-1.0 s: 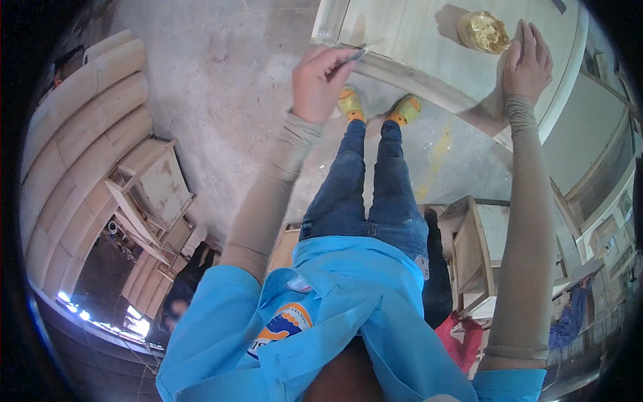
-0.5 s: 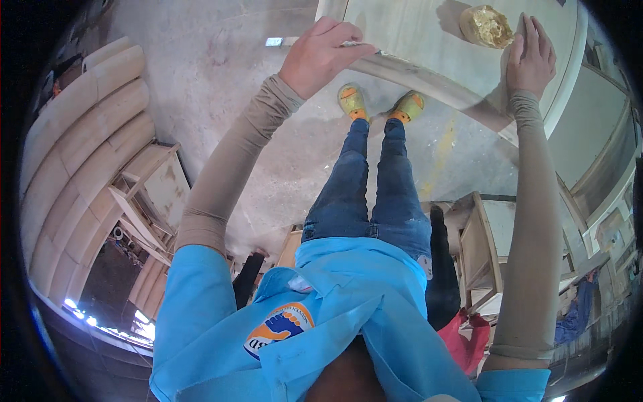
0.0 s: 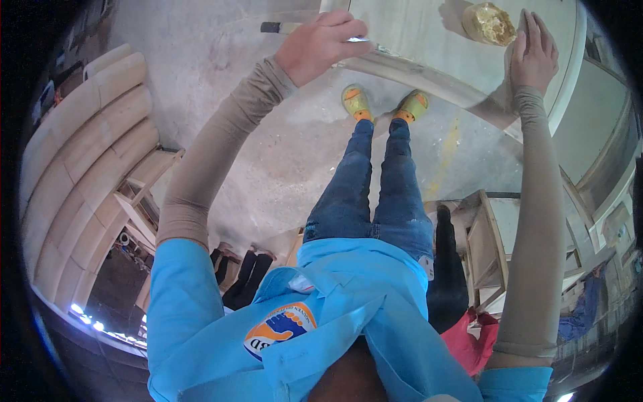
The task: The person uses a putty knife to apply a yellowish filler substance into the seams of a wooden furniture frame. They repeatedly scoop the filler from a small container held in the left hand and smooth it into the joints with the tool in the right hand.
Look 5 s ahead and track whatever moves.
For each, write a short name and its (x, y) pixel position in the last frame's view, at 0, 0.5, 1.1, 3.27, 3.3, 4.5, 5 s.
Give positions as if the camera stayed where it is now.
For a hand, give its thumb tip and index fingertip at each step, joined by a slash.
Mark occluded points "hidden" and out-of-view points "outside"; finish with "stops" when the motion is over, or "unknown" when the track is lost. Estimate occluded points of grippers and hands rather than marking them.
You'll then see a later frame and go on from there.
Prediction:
slim metal putty knife: (323, 35) (343, 39) (327, 41) outside outside (380, 6) (327, 43)
left hand: (349, 52)/(372, 46) (361, 53)/(381, 49) (357, 49)/(367, 42) (475, 4)/outside (475, 4)/outside (411, 11)/(413, 5) (346, 45)/(355, 38)

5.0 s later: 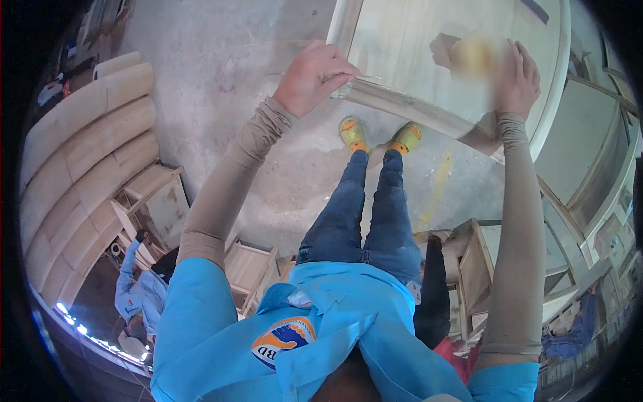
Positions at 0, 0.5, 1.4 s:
left hand: (347, 79)/(355, 73) (353, 87)/(361, 80) (359, 90)/(366, 84)

